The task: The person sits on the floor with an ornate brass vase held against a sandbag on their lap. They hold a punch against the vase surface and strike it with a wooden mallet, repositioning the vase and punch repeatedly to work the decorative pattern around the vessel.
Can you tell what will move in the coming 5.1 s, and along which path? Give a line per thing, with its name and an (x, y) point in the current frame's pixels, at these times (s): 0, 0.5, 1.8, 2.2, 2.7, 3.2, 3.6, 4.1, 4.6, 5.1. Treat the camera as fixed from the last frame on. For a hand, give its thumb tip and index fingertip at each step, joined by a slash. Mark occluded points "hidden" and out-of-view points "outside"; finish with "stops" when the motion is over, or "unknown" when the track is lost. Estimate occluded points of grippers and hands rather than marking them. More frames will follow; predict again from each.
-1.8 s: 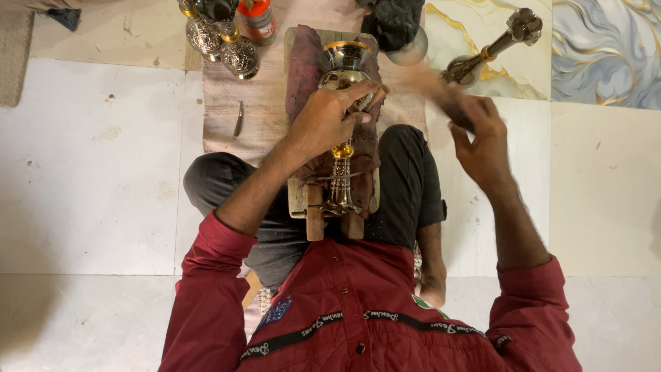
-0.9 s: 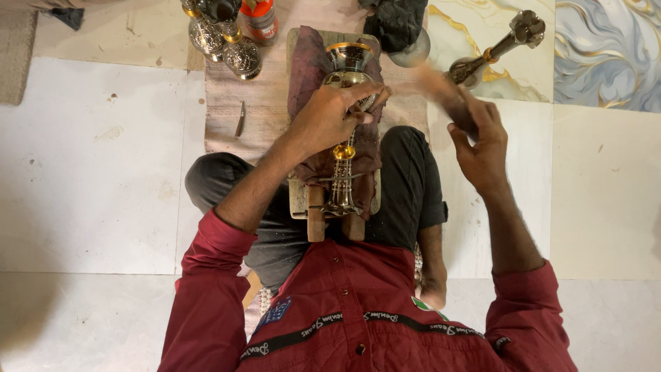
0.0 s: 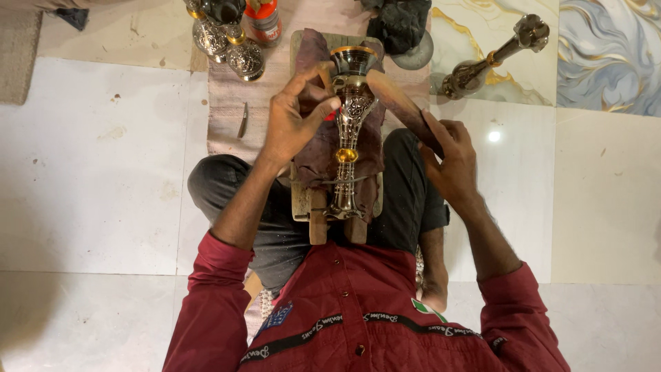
ornate brass vase: (349, 128) (349, 128) (337, 123) (334, 122) (328, 118) (319, 123) stops
wooden mallet stick: (405, 112) (399, 105) (362, 164) (359, 157) (359, 169) (391, 163) (401, 114) (379, 113) (397, 112) (410, 80)
small punch tool: (326, 85) (301, 93) (298, 160) (298, 156) (314, 152) (295, 119) (334, 89) (335, 74) (370, 80) (367, 79)
left hand: (336, 104)/(327, 64) (311, 102)/(293, 70) (314, 157)/(295, 145) (311, 154)/(294, 138) (327, 160)/(315, 133) (306, 123)/(292, 100) (342, 106)/(341, 70) (338, 92)/(346, 55) (359, 96)/(377, 60) (358, 95)/(380, 61)
right hand: (422, 146)/(427, 111) (422, 140)/(426, 102) (326, 219)/(346, 183) (321, 214)/(339, 181) (337, 213)/(341, 181) (369, 193)/(376, 183) (409, 161)/(425, 123) (396, 156)/(407, 119) (408, 150)/(416, 112) (433, 124)/(450, 85)

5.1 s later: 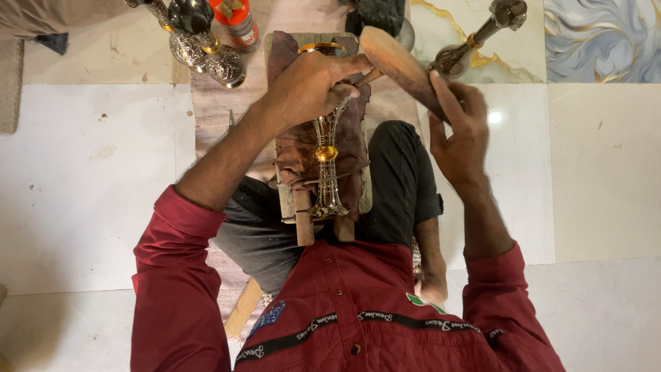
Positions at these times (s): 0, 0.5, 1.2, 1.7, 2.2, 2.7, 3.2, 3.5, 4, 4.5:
wooden mallet stick: (407, 73) (412, 61) (398, 87) (381, 68) (377, 70) (383, 64) (351, 70) (347, 81) (378, 83) (389, 82)
small punch tool: (366, 79) (352, 71) (346, 78) (334, 85) (333, 88) (331, 89) (316, 100) (309, 109) stops
left hand: (359, 95)/(377, 60) (351, 91)/(355, 53) (343, 96)/(349, 60) (335, 96)/(334, 69) (335, 101)/(336, 79) (330, 105)/(328, 75) (328, 105)/(322, 91) (325, 107)/(319, 95) (325, 114)/(310, 98) (319, 115)/(307, 100)
right hand: (434, 112)/(446, 74) (446, 104)/(442, 63) (435, 110)/(419, 79) (429, 94)/(407, 57) (427, 98)/(408, 66) (423, 95)/(408, 60) (407, 91)/(378, 65) (404, 90)/(361, 76) (422, 102)/(385, 75) (408, 96)/(377, 75)

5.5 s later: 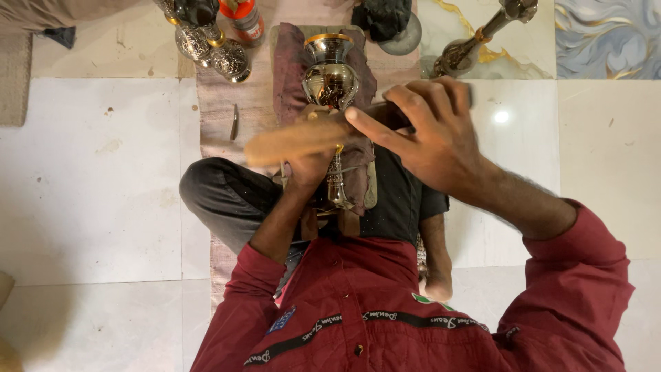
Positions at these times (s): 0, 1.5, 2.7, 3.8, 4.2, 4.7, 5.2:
wooden mallet stick: (349, 126) (391, 74) (398, 46) (417, 52) (385, 89) (388, 84) (382, 74)
small punch tool: hidden (324, 91) (343, 85) (345, 85) (324, 74) (343, 86) (339, 91)
left hand: (331, 123)/(327, 117) (331, 103)/(324, 74) (337, 107)/(340, 69) (336, 107)/(344, 72) (331, 97)/(328, 58) (341, 106)/(343, 69) (338, 105)/(341, 71)
right hand: (382, 119)/(350, 114) (430, 102)/(406, 64) (416, 91)/(403, 43) (422, 95)/(432, 49) (409, 125)/(408, 82) (422, 119)/(412, 82) (433, 103)/(409, 65)

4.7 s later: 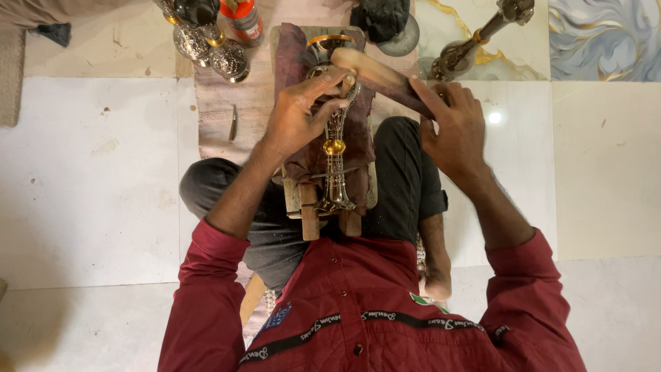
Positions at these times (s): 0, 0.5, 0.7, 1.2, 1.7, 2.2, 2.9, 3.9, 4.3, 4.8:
wooden mallet stick: (390, 83) (386, 73) (383, 70) (405, 58) (438, 68) (388, 82) (405, 62) (391, 82) (402, 75) (400, 77)
small punch tool: (346, 85) (342, 90) (343, 87) (353, 80) (359, 80) (345, 80) (349, 83) (353, 75) (363, 80) (361, 84)
left hand: (344, 105)/(347, 67) (340, 103)/(344, 70) (341, 104)/(346, 69) (347, 103)/(351, 69) (347, 102)/(357, 67) (343, 98)/(344, 62) (345, 101)/(348, 70) (347, 94)/(353, 60) (355, 98)/(368, 63) (358, 99)/(370, 69)
right hand: (424, 118)/(415, 82) (435, 102)/(413, 64) (428, 99)/(411, 60) (434, 98)/(426, 58) (430, 108)/(430, 68) (426, 115)/(412, 77) (425, 99)/(417, 59) (421, 125)/(414, 84) (426, 120)/(421, 76) (435, 110)/(442, 74)

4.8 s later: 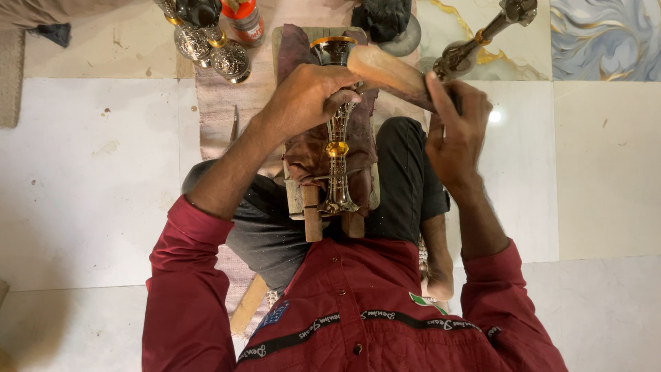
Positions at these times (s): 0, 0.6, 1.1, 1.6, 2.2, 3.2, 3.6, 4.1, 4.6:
wooden mallet stick: (401, 80) (483, 82) (418, 98) (406, 112) (422, 98) (399, 114) (468, 102) (483, 109) (474, 121)
small punch tool: (362, 87) (371, 89) (373, 83) (381, 82) (383, 88) (391, 79) (393, 79) (393, 86) (392, 87)
left hand: (359, 101)/(371, 71) (356, 103)/(380, 73) (361, 99)/(380, 68) (368, 96)/(390, 66) (366, 94)/(396, 72) (370, 90)/(404, 61) (368, 84)/(404, 64) (371, 98)/(404, 73) (369, 101)/(400, 77)
right hand: (436, 112)/(443, 77) (437, 122)/(460, 92) (421, 140)/(435, 100) (416, 142)/(419, 103) (429, 130)/(453, 99) (405, 154)/(416, 114) (426, 138)/(460, 107) (436, 144)/(461, 117) (429, 150)/(448, 124)

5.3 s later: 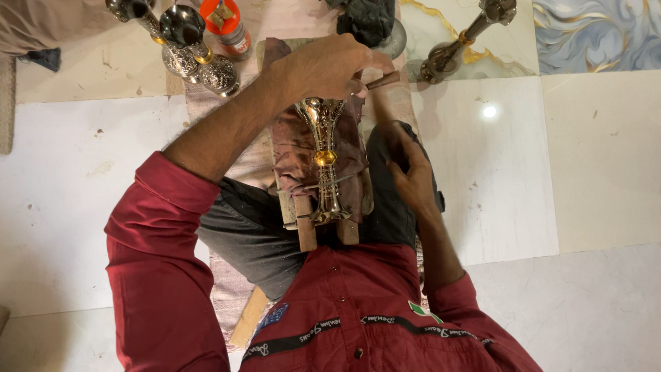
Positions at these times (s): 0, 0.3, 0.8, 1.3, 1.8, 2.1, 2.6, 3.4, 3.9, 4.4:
wooden mallet stick: (388, 129) (439, 112) (449, 120) (434, 129) (455, 127) (390, 130) (384, 108) (394, 45) (349, 16) (377, 10)
small punch tool: (381, 82) (384, 85) (383, 88) (381, 90) (381, 90) (372, 51) (314, 67) (310, 76) (314, 76) (316, 72)
left hand: (361, 95)/(390, 64) (363, 97)/(391, 68) (362, 103)/(390, 76) (361, 104)/(389, 79) (358, 102)/(385, 78) (361, 75)/(384, 38) (325, 86)/(314, 56) (325, 86)/(306, 64) (325, 88)/(311, 66) (328, 87)/(314, 59)
right hand: (394, 166)/(396, 126) (404, 151)/(434, 119) (406, 148)/(433, 120) (407, 156)/(430, 125) (411, 153)/(431, 132) (386, 168)/(399, 133) (408, 146)/(410, 107) (430, 49)/(425, 26) (404, 35)/(383, 3) (398, 36)/(380, 1)

